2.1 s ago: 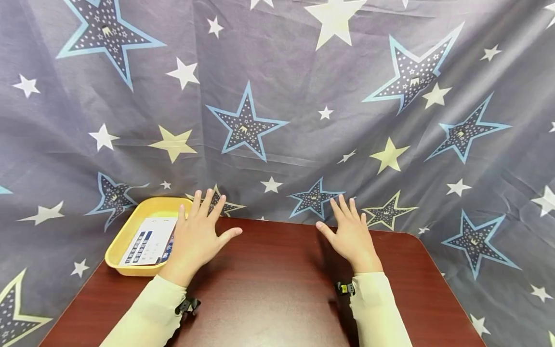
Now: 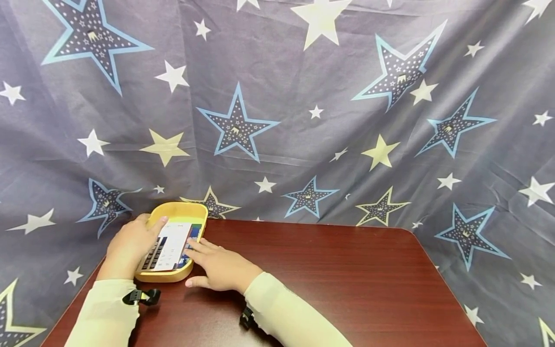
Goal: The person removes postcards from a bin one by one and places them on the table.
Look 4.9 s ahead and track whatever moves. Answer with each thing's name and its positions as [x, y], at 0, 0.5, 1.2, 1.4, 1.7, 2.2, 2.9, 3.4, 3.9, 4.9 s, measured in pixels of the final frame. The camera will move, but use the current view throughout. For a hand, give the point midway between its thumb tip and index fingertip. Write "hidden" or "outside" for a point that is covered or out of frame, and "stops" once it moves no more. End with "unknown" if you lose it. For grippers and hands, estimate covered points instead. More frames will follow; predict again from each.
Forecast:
yellow plastic bin: [170, 243] [196, 242] [249, 247] [256, 247] stops
left hand: [149, 215] [178, 219] [220, 231] [224, 232] [228, 237] [230, 240] [223, 236] [212, 226] [228, 240] [230, 241]
right hand: [179, 264] [212, 246] [267, 229] [274, 230] [277, 234] [277, 238] [277, 241] [276, 242] [276, 243] [252, 231]

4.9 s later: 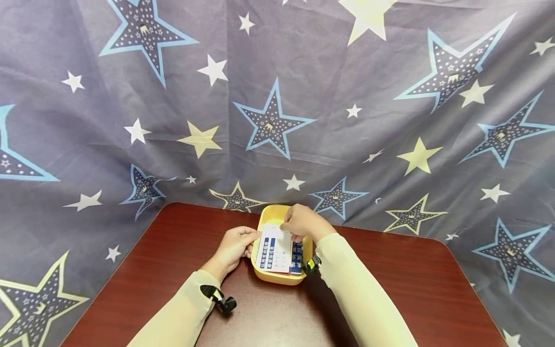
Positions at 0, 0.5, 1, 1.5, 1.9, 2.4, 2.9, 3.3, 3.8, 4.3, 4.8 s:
white postcard with blue text bars: [275, 248] [275, 248] [276, 250] [282, 247] [300, 241] [330, 237] [338, 251] [339, 255] stops
right hand: [277, 227] [280, 235] [278, 238] [282, 225] [304, 227] [331, 228] [337, 240] [338, 248] stops

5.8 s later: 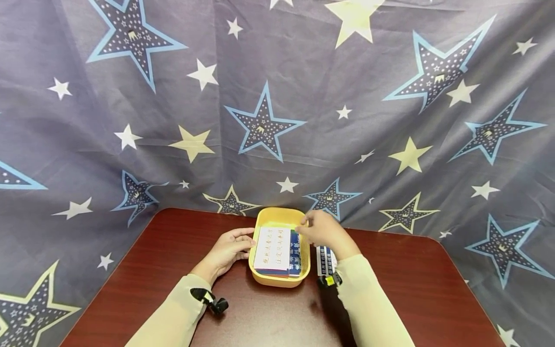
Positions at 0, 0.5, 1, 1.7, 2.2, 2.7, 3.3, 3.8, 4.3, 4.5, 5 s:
white postcard with gold text: [272, 248] [272, 248] [274, 249] [293, 236] [318, 233] [341, 237] [344, 254] [343, 256] [343, 259] [343, 258] [347, 255]
right hand: [292, 228] [275, 240] [276, 243] [296, 224] [321, 225] [343, 230] [346, 247] [347, 252] [347, 255] [347, 254] [337, 236]

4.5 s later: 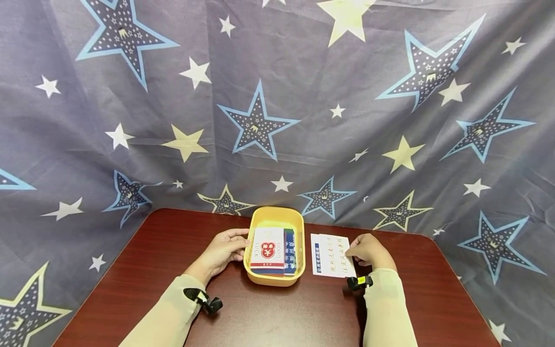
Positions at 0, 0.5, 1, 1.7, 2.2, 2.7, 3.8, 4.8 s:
white postcard with red emblem: [268, 248] [268, 248] [268, 248] [268, 248] [270, 249] [271, 245] [316, 235] [345, 250]
right hand: [342, 253] [332, 235] [296, 223] [271, 230] [270, 241] [273, 234] [319, 224] [345, 239]

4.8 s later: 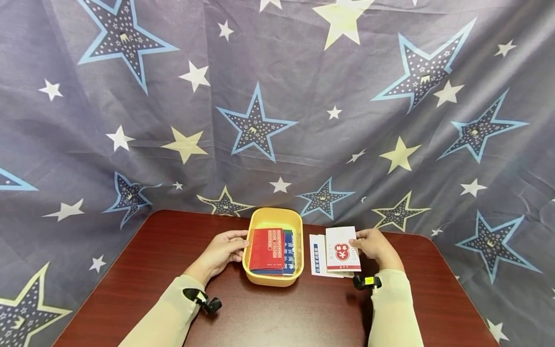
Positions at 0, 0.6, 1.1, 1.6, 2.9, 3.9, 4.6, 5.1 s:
white postcard with red emblem: [343, 250] [339, 256] [338, 257] stops
red postcard with small text: [267, 249] [267, 249] [267, 249] [267, 249] [267, 249] [267, 250] [281, 237] [308, 230]
right hand: [343, 239] [341, 249] [340, 247] [335, 238] [274, 227] [269, 243] [280, 220] [311, 220]

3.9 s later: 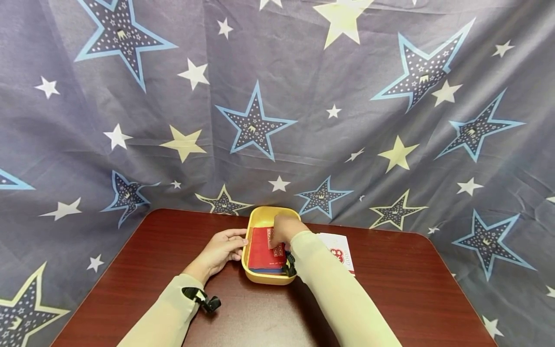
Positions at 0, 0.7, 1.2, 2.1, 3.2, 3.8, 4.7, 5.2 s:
red postcard with small text: [267, 249] [280, 236] [307, 229] [344, 244] [342, 252] stops
right hand: [268, 242] [279, 219] [309, 219] [345, 235] [344, 249] [326, 230] [271, 219] [263, 239]

